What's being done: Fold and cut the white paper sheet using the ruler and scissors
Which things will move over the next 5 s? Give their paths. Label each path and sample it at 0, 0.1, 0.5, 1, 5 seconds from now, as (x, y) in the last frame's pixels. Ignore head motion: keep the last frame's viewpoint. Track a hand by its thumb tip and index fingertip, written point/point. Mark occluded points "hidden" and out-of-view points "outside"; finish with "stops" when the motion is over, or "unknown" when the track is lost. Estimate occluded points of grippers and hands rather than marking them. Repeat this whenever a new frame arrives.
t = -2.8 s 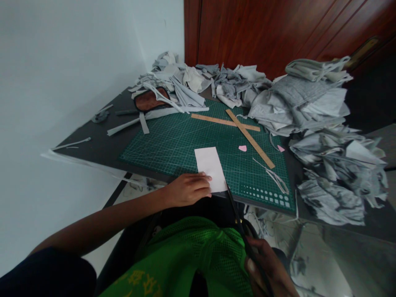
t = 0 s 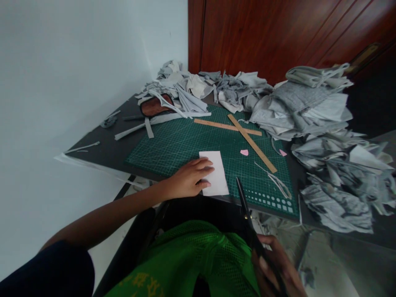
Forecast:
white rectangular sheet: (214, 173) (215, 174) (213, 172) (213, 174) (220, 160)
large black scissors: hidden (248, 228) hidden hidden (221, 217)
left hand: (208, 184)/(216, 173) (207, 186)/(217, 173) (199, 195)/(209, 157) (202, 170)/(206, 147) (211, 170)/(218, 164)

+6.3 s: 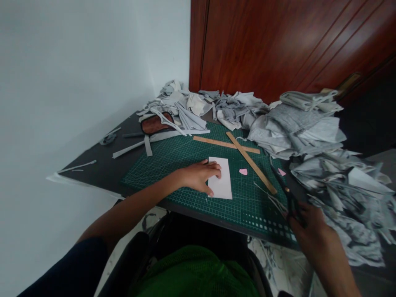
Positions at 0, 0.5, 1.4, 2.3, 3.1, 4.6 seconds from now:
white rectangular sheet: (220, 178) (216, 172) (210, 172) (226, 155) (216, 157) (219, 159)
left hand: (210, 196)/(221, 183) (219, 174)/(219, 170) (215, 160)/(216, 156) (225, 149)/(221, 155) (218, 144)/(214, 148) (221, 148)/(218, 151)
right hand: (286, 215)/(294, 207) (292, 209)/(290, 202) (221, 161)/(219, 151) (239, 147)/(238, 148) (228, 166)/(221, 165) (230, 156)/(225, 148)

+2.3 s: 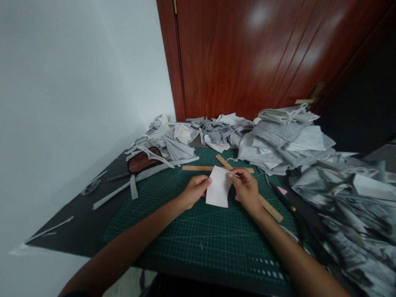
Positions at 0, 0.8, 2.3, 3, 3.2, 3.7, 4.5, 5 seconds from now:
white rectangular sheet: (218, 186) (208, 189) (210, 193) (218, 184) (215, 187) (215, 188) (212, 190) (212, 191)
left hand: (215, 180)/(214, 186) (208, 175)/(205, 179) (210, 180)/(208, 183) (214, 186)/(203, 179) (212, 184)/(205, 180) (212, 184)/(207, 182) stops
right hand: (229, 176)/(229, 176) (223, 198)/(214, 198) (220, 189)/(215, 179) (220, 183)/(220, 180) (217, 185)/(218, 184) (215, 187)/(218, 189) (217, 185)/(217, 180) (218, 185)/(218, 184)

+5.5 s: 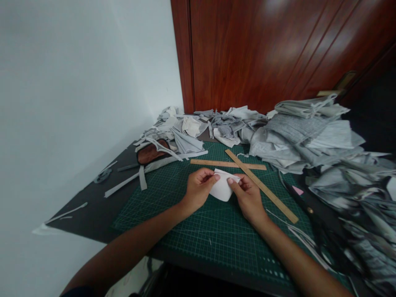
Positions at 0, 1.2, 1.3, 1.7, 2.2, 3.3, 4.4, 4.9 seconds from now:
white rectangular sheet: (222, 186) (221, 186) (221, 186) (221, 187) (220, 188) (219, 186) (222, 196) (229, 192)
left hand: (221, 177)/(216, 178) (217, 174)/(216, 170) (217, 175)/(217, 173) (220, 176)/(219, 175) (220, 177)/(217, 178) (218, 173)/(212, 177) (225, 194)/(220, 192) (228, 184)/(227, 186)
right hand: (229, 180)/(229, 179) (232, 179)/(227, 182) (231, 179)/(227, 182) (230, 180)/(227, 180) (231, 178)/(228, 180) (229, 184)/(226, 172) (221, 194)/(216, 195) (224, 185)/(222, 184)

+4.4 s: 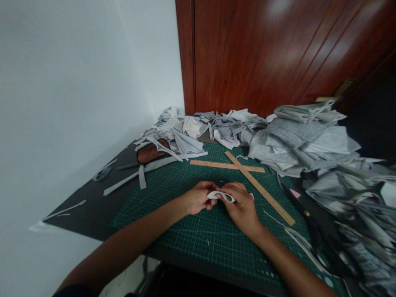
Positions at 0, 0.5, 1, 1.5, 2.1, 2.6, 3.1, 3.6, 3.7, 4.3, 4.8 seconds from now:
white rectangular sheet: (221, 196) (228, 192) (224, 192) (224, 191) (221, 188) (224, 188) (221, 188) (222, 187) (222, 186) (222, 184) (223, 192)
left hand: (224, 195)/(219, 192) (228, 185)/(226, 187) (222, 180)/(215, 188) (224, 181)/(216, 187) (220, 178)/(213, 186) (225, 181)/(216, 190) (224, 182)/(224, 189) (224, 183)/(222, 189) (224, 183)/(223, 188) (225, 184)/(224, 189) (221, 181)/(218, 191)
right hand: (220, 195)/(215, 195) (224, 185)/(222, 185) (227, 182)/(225, 187) (233, 179)/(230, 188) (229, 181)/(226, 180) (232, 182)/(230, 184) (226, 189)/(221, 187) (225, 191)/(220, 187) (225, 191)/(220, 186) (226, 192)/(220, 188) (227, 185)/(232, 176)

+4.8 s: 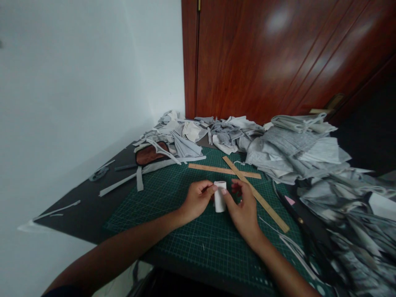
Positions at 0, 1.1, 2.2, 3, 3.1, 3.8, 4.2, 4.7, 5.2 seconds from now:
white rectangular sheet: (220, 196) (222, 204) (217, 202) (220, 198) (220, 198) (220, 196) (218, 198) (217, 193) (217, 197)
left hand: (219, 185)/(216, 195) (220, 191)/(215, 201) (220, 194)/(217, 195) (223, 191)/(219, 190) (221, 190)/(218, 191) stops
right hand: (225, 190)/(229, 181) (223, 189)/(219, 198) (225, 202)/(211, 199) (217, 193)/(214, 193) (217, 194)/(216, 191) (217, 193)/(220, 191) (217, 195)/(219, 188) (219, 195)/(221, 189) (224, 191)/(223, 193)

